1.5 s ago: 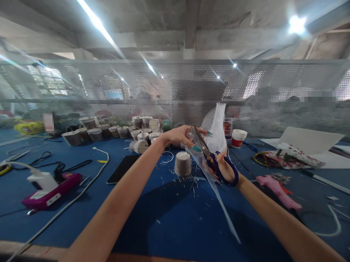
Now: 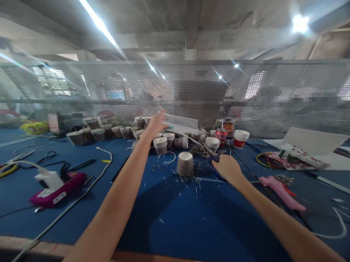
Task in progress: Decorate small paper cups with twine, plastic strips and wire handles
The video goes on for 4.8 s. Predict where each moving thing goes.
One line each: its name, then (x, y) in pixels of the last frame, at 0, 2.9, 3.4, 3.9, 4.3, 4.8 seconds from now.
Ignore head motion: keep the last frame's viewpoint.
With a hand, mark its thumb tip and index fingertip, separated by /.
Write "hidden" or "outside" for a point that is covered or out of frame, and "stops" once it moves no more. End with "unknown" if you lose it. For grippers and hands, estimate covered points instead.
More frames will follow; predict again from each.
blue-handled scissors: (213, 159) (211, 167) stops
narrow translucent plastic strip: (183, 134) (187, 102) (202, 179) (198, 183) stops
left hand: (170, 127)/(167, 111) (157, 118)/(159, 112) (177, 149)/(181, 149) (173, 143)/(175, 136) (200, 173)/(203, 172) (199, 166)/(196, 173)

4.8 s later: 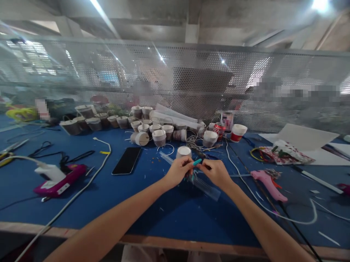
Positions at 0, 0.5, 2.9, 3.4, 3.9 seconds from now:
pink glue gun: (267, 183) (267, 183) (260, 150) (246, 149) (229, 148)
narrow translucent plastic strip: (196, 181) (196, 181) (172, 152) (162, 164) (162, 164)
left hand: (197, 162)/(194, 168) (172, 139)/(171, 145) (172, 153)/(168, 143) unknown
right hand: (196, 164)/(205, 172) (197, 164)/(206, 174) (258, 155)/(286, 153) unknown

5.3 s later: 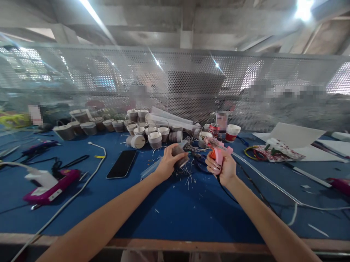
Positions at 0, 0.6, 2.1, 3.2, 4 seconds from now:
twine-wrapped paper cup: (181, 158) (187, 161) (183, 155) (193, 161) (194, 166)
pink glue gun: (218, 150) (219, 151) (218, 150) (216, 154) (212, 154)
left hand: (171, 163)/(186, 153) (187, 170)/(193, 154) (186, 163)/(179, 147) (194, 165)/(191, 154) (184, 159)/(185, 164)
right hand: (216, 151)/(213, 157) (216, 151)/(214, 156) (209, 153)/(215, 163) (202, 156)/(203, 151) (200, 158)/(200, 154)

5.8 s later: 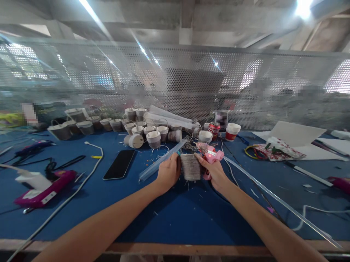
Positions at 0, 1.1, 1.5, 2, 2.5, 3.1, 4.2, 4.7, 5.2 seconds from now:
twine-wrapped paper cup: (191, 167) (199, 166) (198, 165) (199, 163) (194, 167) (190, 169) (193, 172) (191, 170) (188, 162)
left hand: (178, 160)/(178, 162) (181, 157)/(181, 163) (180, 159)/(178, 167) (174, 152)/(177, 160) (180, 157)/(180, 164) (178, 159)/(178, 163) (190, 167)/(190, 162) (181, 160)/(183, 162) (171, 151)/(174, 155)
right hand: (198, 159)/(197, 155) (204, 153)/(197, 155) (204, 153)/(197, 157) (206, 152)/(200, 156) (200, 155)/(197, 156) (193, 166)/(193, 154) (194, 164)/(197, 161) (190, 170)/(190, 157) unknown

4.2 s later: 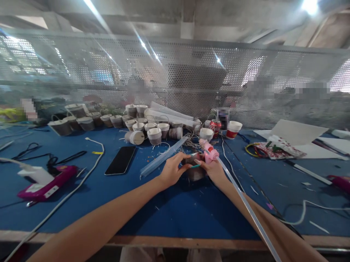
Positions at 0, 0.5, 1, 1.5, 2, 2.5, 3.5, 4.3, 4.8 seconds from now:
twine-wrapped paper cup: (194, 168) (192, 166) (189, 158) (186, 151) (187, 151) (189, 153) (187, 153) (187, 152) (189, 154)
pink glue gun: (209, 152) (207, 154) (212, 153) (216, 152) (216, 152) (217, 152) (216, 151) (233, 162) (241, 167)
left hand: (191, 164)/(191, 159) (182, 156)/(184, 159) (172, 148)/(175, 152) (192, 162)/(185, 146) (186, 162)/(183, 140) (192, 165)/(183, 141) (190, 165)/(191, 146) stops
right hand: (195, 161)/(198, 158) (191, 166)/(191, 153) unknown

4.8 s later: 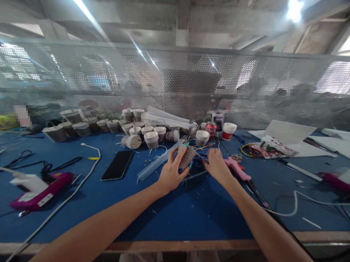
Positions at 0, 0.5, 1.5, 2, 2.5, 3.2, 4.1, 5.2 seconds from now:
blue-handled scissors: (202, 157) (201, 159) (209, 159) (208, 157) (219, 147) (205, 151) (202, 152) (197, 157)
left hand: (187, 167)/(185, 148) (186, 168)/(188, 150) (186, 168)/(184, 151) (176, 153)/(178, 148) (174, 153)/(176, 149) (185, 166)/(185, 149) (187, 163)/(189, 154) (185, 163)/(190, 156)
right hand: (210, 159)/(213, 155) (202, 165)/(207, 157) (208, 161)/(214, 163) (212, 161)/(216, 160) (212, 147)/(216, 152) (201, 151)/(205, 155) (202, 152)/(202, 157) (195, 155)/(197, 162)

